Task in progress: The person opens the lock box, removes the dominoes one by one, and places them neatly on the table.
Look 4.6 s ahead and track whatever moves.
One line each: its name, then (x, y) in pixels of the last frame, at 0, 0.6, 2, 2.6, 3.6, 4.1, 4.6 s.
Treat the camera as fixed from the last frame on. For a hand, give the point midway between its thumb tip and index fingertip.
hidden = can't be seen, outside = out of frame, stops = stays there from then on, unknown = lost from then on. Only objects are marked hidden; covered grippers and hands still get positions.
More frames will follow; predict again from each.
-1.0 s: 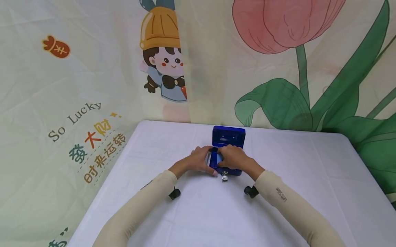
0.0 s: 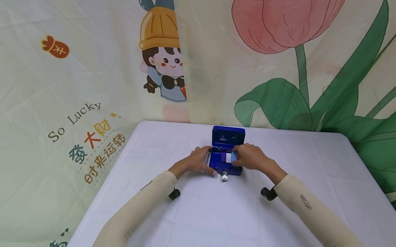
light blue domino: (234, 156) (242, 156) (249, 165) (249, 167) (249, 166) (248, 169) (248, 169)
right hand: (221, 157) (229, 157) (236, 166) (235, 167) (236, 167) (232, 163) (222, 159)

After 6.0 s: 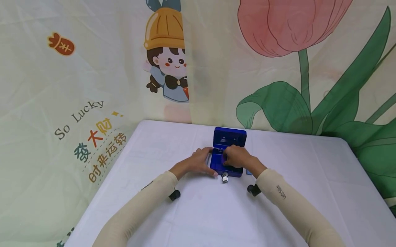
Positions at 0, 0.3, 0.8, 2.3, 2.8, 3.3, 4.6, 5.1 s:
purple domino: (224, 158) (223, 159) (221, 159) (214, 159) (214, 160) (219, 165) (242, 167) (250, 166)
right hand: (212, 160) (212, 160) (211, 161) (203, 162) (203, 162) (208, 167) (230, 168) (237, 168)

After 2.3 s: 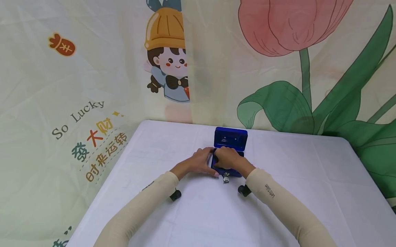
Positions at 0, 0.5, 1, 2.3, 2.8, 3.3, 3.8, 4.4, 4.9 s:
purple domino: (215, 159) (215, 160) (220, 166) (243, 167) (251, 167) (257, 171) (257, 174) stops
right hand: (204, 162) (204, 162) (209, 167) (231, 168) (238, 168) (243, 171) (244, 174) stops

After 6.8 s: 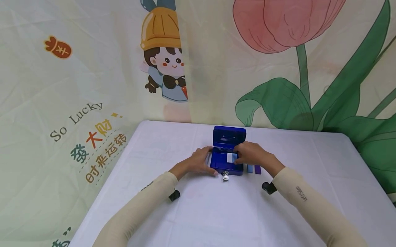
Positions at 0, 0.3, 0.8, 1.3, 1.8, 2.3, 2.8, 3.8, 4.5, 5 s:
light blue domino: (235, 158) (234, 157) (233, 158) (229, 158) (222, 158) stops
white domino: (230, 158) (230, 158) (230, 158) (225, 158) (217, 160) (214, 160) stops
right hand: (223, 158) (222, 158) (220, 159) (216, 160) (209, 162) (205, 160) (205, 160) stops

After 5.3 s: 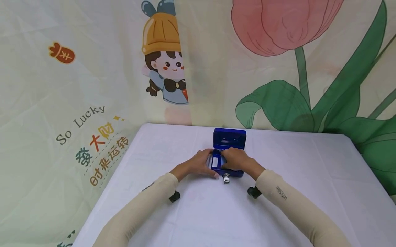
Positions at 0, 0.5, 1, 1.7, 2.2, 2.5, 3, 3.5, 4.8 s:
light blue domino: (223, 161) (226, 160) (228, 159) (233, 159) (238, 160) (242, 159) (250, 160) (257, 163) (270, 167)
right hand: (211, 161) (212, 161) (215, 160) (220, 161) (226, 160) (230, 160) (237, 162) (245, 164) (256, 169)

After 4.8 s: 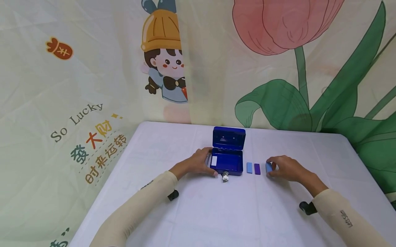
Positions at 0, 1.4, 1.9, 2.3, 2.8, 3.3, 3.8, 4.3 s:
right hand: (255, 169) (252, 170) (252, 170) (252, 169) (253, 169) (250, 163) (235, 157) (222, 157)

